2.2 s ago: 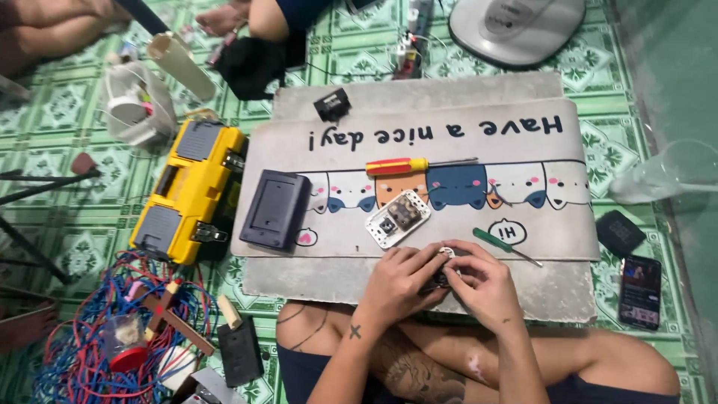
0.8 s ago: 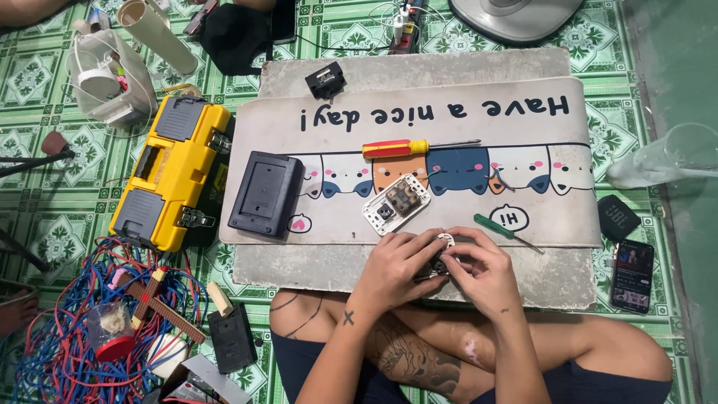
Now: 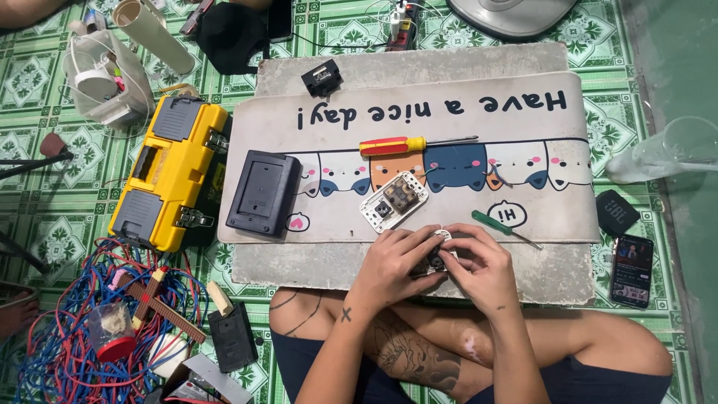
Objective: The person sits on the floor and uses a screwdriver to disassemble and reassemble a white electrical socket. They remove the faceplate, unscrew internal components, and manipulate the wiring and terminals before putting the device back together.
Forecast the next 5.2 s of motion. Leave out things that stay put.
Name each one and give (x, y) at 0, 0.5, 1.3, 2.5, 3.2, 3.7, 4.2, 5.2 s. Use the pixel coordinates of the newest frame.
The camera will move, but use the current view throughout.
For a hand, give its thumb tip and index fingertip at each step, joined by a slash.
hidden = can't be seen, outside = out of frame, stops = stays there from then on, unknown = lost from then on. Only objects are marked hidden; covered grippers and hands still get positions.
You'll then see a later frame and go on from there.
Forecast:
white electrical socket: (433, 254) (434, 254) (436, 272) (457, 269) stops
green-handled screwdriver: (501, 228) (501, 228) (503, 227) (527, 249) (521, 254) (522, 253) (516, 250) (518, 257)
left hand: (441, 271)/(444, 237) (444, 270)/(445, 237) (462, 301)/(457, 254) (473, 293)/(474, 246) (473, 295)/(474, 246) (472, 294)/(473, 246) (473, 287)/(469, 240) (474, 288)/(472, 247)
right hand: (440, 255)/(440, 247) (443, 256)/(443, 250) (501, 235)/(503, 219) (524, 250)/(539, 240) (514, 254)/(533, 245) (507, 254)/(534, 245) (528, 252)/(550, 236) (523, 254)/(556, 240)

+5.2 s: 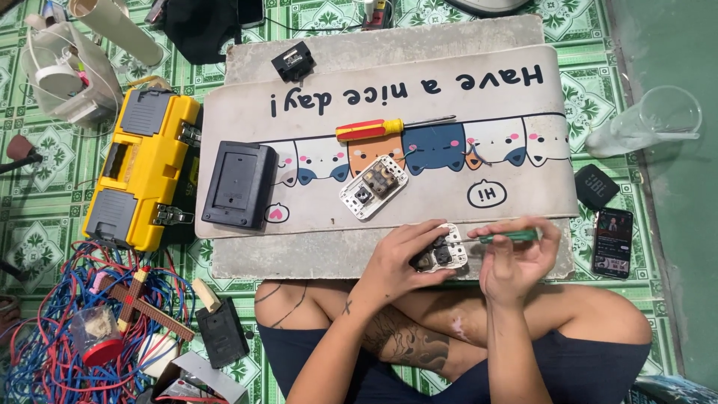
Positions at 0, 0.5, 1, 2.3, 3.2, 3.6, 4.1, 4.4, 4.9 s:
right hand: (502, 233)/(534, 217) (506, 235)/(530, 215) (506, 230)/(527, 214) (511, 232)/(527, 214) (506, 227)/(527, 203) (508, 230)/(529, 205) (508, 230)/(536, 197) (508, 230)/(527, 208) (510, 229)/(536, 198)

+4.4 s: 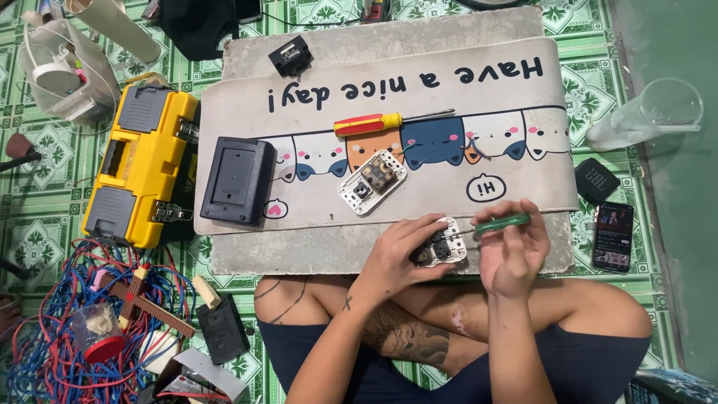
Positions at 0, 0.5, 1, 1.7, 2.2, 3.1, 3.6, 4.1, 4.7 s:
white electrical socket: (435, 245) (434, 244) (435, 245) (435, 243) (414, 238) stops
green-handled screwdriver: (491, 226) (490, 225) (491, 223) (494, 227) (439, 206) (446, 202) stops
left hand: (452, 264)/(448, 223) (452, 264)/(449, 223) (452, 263)/(448, 223) (450, 260)/(446, 221) (414, 245)/(411, 219) (435, 231)/(424, 226) (452, 240)/(451, 219) (366, 197)/(359, 181) (368, 207)/(361, 198)
right hand: (508, 224)/(527, 202) (509, 223)/(535, 192) (507, 223)/(528, 196) (515, 222)/(527, 208) (446, 215)/(446, 221) (428, 238)/(435, 233) (451, 231)/(456, 230) (453, 221)/(458, 223) (452, 222)/(458, 224)

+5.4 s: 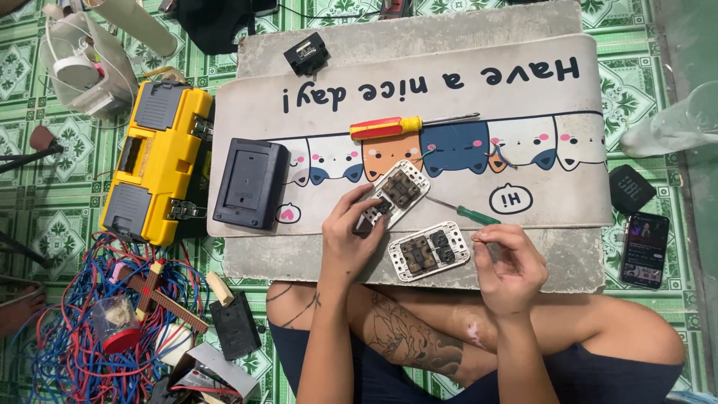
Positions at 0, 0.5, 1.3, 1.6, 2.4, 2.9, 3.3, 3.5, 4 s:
white electrical socket: (393, 194) (385, 214) (407, 218) (406, 210) (409, 208) (406, 205) stops
green-handled screwdriver: (467, 212) (467, 212) (477, 216) (499, 237) (460, 236) (459, 236) (455, 233) (456, 234) (454, 239)
left hand: (385, 216)/(381, 201) (380, 227)/(374, 218) (393, 235)/(393, 221) (398, 228)/(392, 223) (409, 235)/(401, 218) (408, 233)/(398, 218) stops
right hand: (476, 238)/(482, 239) (479, 230)/(485, 231) (483, 221)/(490, 216) (504, 243)/(507, 237) (466, 240)/(467, 232) (463, 241)/(466, 233) (475, 242)/(459, 228) (467, 236)/(458, 232) (465, 242)/(458, 236)

